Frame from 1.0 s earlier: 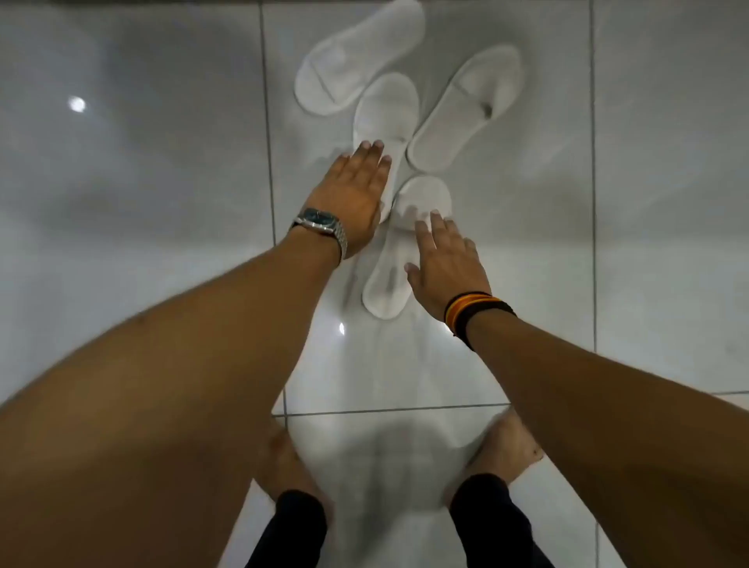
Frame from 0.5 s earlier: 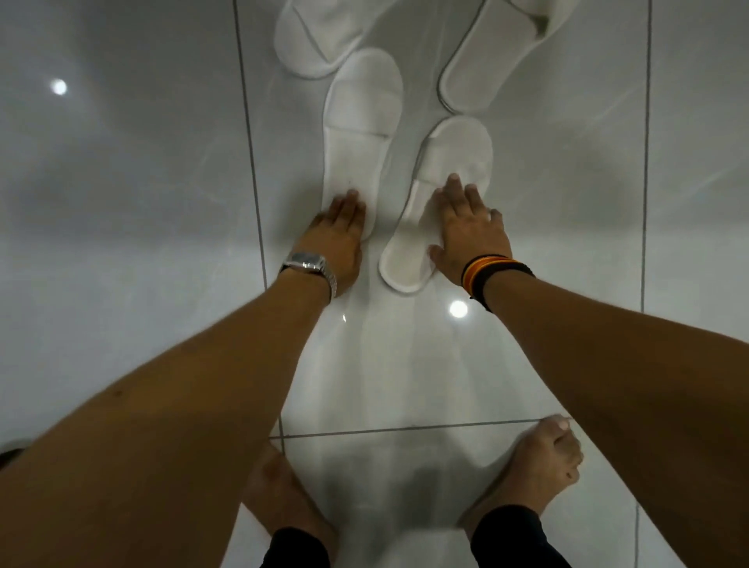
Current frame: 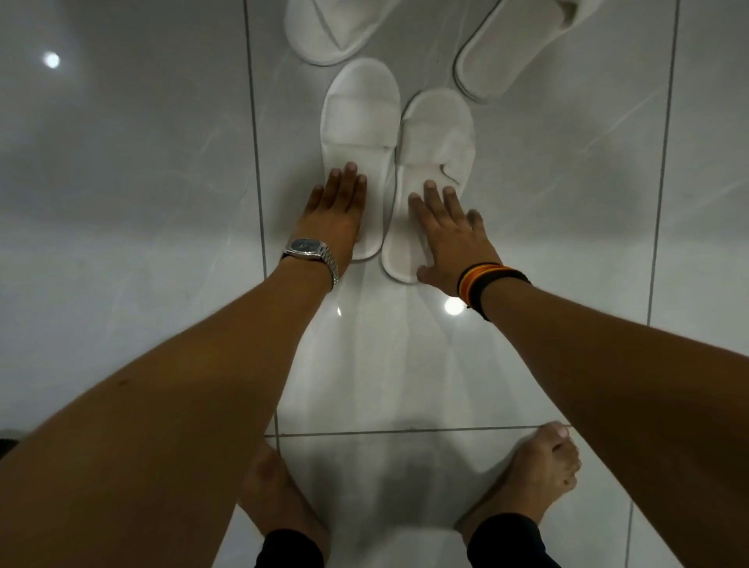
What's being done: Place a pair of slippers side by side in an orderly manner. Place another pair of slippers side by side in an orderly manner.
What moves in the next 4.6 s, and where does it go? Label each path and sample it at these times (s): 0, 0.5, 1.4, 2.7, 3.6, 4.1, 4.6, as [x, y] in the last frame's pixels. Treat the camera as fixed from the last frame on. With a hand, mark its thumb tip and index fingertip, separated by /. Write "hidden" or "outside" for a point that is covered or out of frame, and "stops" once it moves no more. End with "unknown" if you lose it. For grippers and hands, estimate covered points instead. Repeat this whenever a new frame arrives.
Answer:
white slipper: [358, 156] [359, 178] [381, 214] [359, 170] stops
white slipper with creased strap: [428, 182] [435, 175] [342, 153] [299, 185] stops
white slipper: [339, 19] [339, 19] [339, 19] outside [518, 116] [520, 129] [594, 146]
white slipper with crumpled strap: [521, 37] [521, 37] [521, 37] [521, 37] [622, 141] [665, 147] [687, 139]
left hand: [348, 231]/[355, 175] [353, 169]/[416, 137] [287, 203]/[330, 158] [332, 65]/outside [442, 198]/[468, 153] [472, 212]/[479, 139] [551, 227]/[557, 156]
right hand: [423, 271]/[418, 195] [366, 262]/[421, 226] [382, 263]/[411, 209] [383, 194]/[390, 145] [589, 196]/[580, 143] [640, 170]/[657, 161] [629, 224]/[638, 183]

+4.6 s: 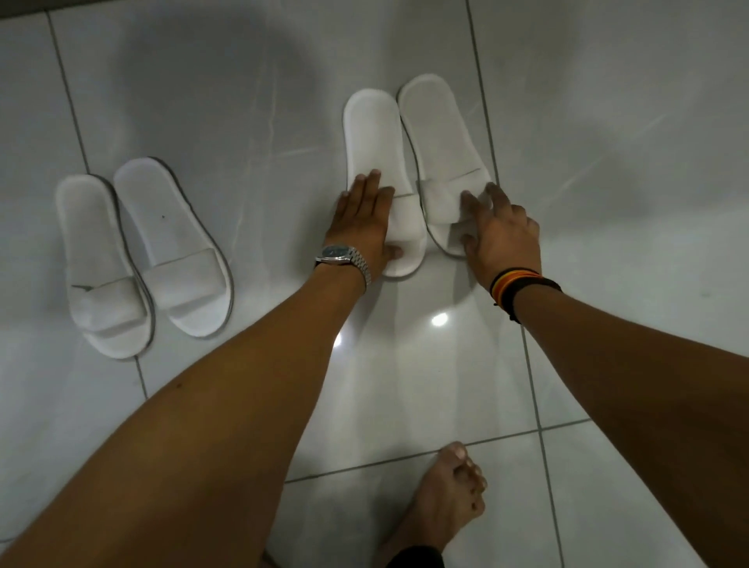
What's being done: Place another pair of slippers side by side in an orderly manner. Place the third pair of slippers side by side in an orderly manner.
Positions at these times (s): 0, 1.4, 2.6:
white slipper: [173, 247] [32, 280] [69, 272]
white slipper with creased strap: [102, 266] outside [40, 343]
white slipper: [383, 178] [303, 252] [434, 190]
white slipper with crumpled strap: [447, 162] hidden [501, 179]
left hand: [397, 251]/[386, 185] [33, 345]/[5, 284] [424, 254]/[417, 186]
right hand: [471, 236]/[470, 196] [110, 313]/[94, 287] [497, 249]/[501, 205]

